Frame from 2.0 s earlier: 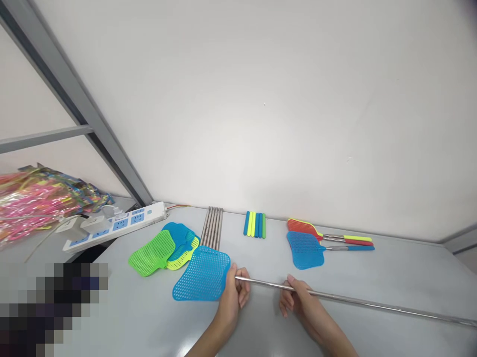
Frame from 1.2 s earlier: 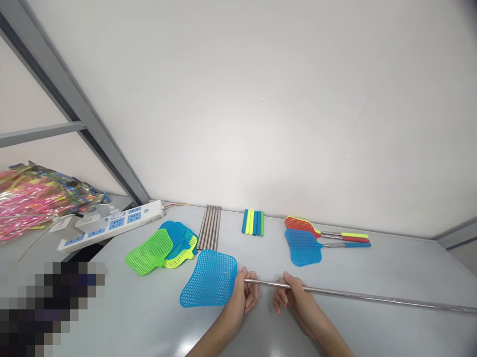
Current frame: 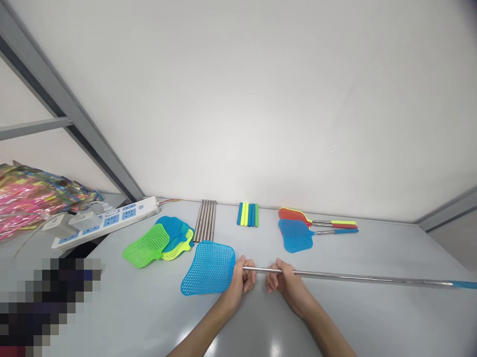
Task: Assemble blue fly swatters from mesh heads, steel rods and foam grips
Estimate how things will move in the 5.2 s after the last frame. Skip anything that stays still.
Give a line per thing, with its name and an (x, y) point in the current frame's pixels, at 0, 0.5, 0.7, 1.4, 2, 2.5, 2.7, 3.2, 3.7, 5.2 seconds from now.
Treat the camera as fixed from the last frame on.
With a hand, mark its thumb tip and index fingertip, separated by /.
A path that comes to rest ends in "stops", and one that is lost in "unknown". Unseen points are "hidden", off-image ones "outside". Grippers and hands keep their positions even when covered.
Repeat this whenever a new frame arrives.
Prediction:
left hand: (246, 255)/(253, 281) (246, 257)/(255, 284) (244, 256)/(254, 282) (218, 239)/(223, 247) (228, 248)/(232, 240) (232, 251)/(235, 253) (236, 252)/(237, 255) (235, 252)/(237, 254) (238, 252)/(238, 253) (236, 246)/(226, 233)
right hand: (279, 255)/(278, 286) (277, 255)/(275, 286) (278, 256)/(276, 286) (289, 250)/(291, 275) (288, 254)/(290, 280) (285, 259)/(285, 289) (281, 260)/(279, 289) (282, 257)/(271, 285) (283, 256)/(270, 286) (286, 251)/(299, 275)

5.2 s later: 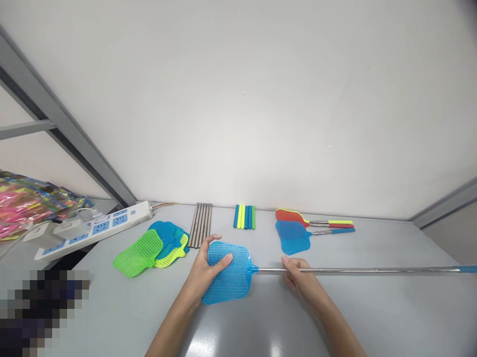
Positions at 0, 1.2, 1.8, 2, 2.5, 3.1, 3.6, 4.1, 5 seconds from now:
blue telescopic fly swatter: (322, 271) (311, 266) (309, 266) (308, 266) (305, 267) (308, 268) stops
left hand: (231, 252)/(221, 238) (226, 252)/(219, 246) (225, 252)/(217, 249) (224, 253)/(215, 249) (222, 253)/(215, 250) (224, 254)/(216, 250) (225, 254)/(217, 251) stops
right hand: (283, 255)/(297, 280) (316, 253)/(325, 282) (310, 253)/(317, 283) (309, 253)/(315, 283) (306, 253)/(309, 282) (299, 254)/(302, 284) (297, 255)/(301, 284) (296, 255)/(298, 285) (294, 255)/(296, 285)

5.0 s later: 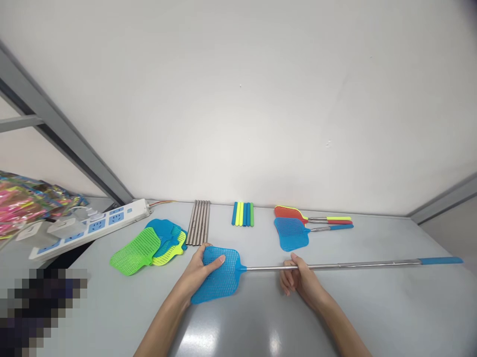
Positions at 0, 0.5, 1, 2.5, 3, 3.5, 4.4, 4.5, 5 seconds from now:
left hand: (226, 254)/(217, 252) (228, 255)/(219, 253) (230, 256)/(222, 252) (237, 261)/(227, 255) (237, 261)/(227, 256) (239, 262)/(228, 256) (242, 264)/(233, 258) (241, 262)/(232, 257) (236, 261)/(230, 258)
right hand: (292, 253)/(295, 283) (291, 254)/(293, 284) (290, 255)/(292, 283) (286, 255)/(285, 285) (282, 255)/(284, 286) (280, 256)/(281, 290) (280, 258)/(279, 290) (279, 258)/(277, 291) (281, 255)/(287, 277)

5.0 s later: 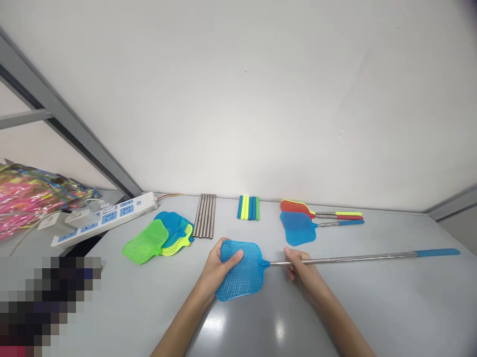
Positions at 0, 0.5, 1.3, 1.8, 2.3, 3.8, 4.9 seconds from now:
blue telescopic fly swatter: (320, 261) (305, 245) (294, 248) (292, 249) (291, 255) (281, 243) (267, 261)
left hand: (241, 252)/(236, 249) (226, 243)/(222, 239) (211, 235)/(202, 223) (256, 264)/(262, 248) (272, 274)/(274, 284) (270, 240)/(261, 248) (270, 261)/(258, 269)
right hand: (286, 248)/(293, 269) (323, 236)/(331, 256) (338, 237)/(336, 242) (339, 237)/(337, 242) (336, 215)/(342, 234) (316, 235)/(318, 255) (298, 247)/(300, 266)

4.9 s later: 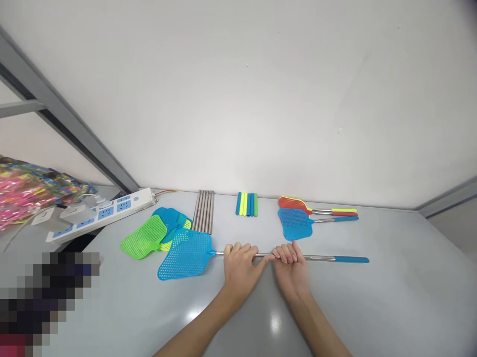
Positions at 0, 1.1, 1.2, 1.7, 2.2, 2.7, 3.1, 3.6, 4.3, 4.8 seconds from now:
left hand: (268, 255)/(256, 263) (269, 254)/(256, 263) (269, 256)/(256, 264) (268, 257)/(255, 264) (265, 257)/(252, 264) (263, 258)/(250, 269) (261, 260)/(254, 271) (263, 254)/(255, 256) (258, 252)/(241, 262) (258, 255)/(251, 266)
right hand: (295, 242)/(296, 260) (301, 245)/(300, 266) (300, 244)/(299, 266) (292, 243)/(291, 259) (288, 245)/(279, 249) (282, 252)/(284, 278) (281, 252)/(283, 280) (282, 249)/(278, 273) (282, 253)/(281, 277) (280, 253)/(278, 283)

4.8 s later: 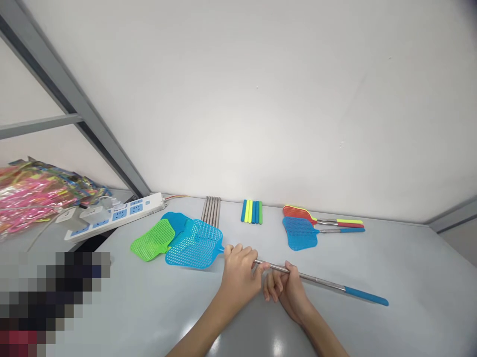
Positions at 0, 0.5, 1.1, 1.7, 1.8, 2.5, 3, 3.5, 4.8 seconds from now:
blue telescopic fly swatter: (270, 265) (273, 266) (270, 262) (273, 262) (271, 262) (271, 263) (279, 265) (284, 267) (275, 273)
left hand: (263, 261)/(256, 272) (265, 263)/(263, 271) (284, 285)/(293, 292) (231, 249)/(239, 242) (227, 248)/(236, 238) (235, 252)/(243, 249) (232, 251)/(245, 263) (237, 253)/(248, 264) (264, 264)/(263, 286)
right hand: (285, 260)/(283, 290) (285, 259)/(278, 290) (283, 259)/(282, 275) (283, 256)/(277, 276) (283, 256)/(278, 279) (287, 257)/(283, 273) (306, 250)/(302, 258) (319, 244)/(315, 264) (303, 252)/(304, 273)

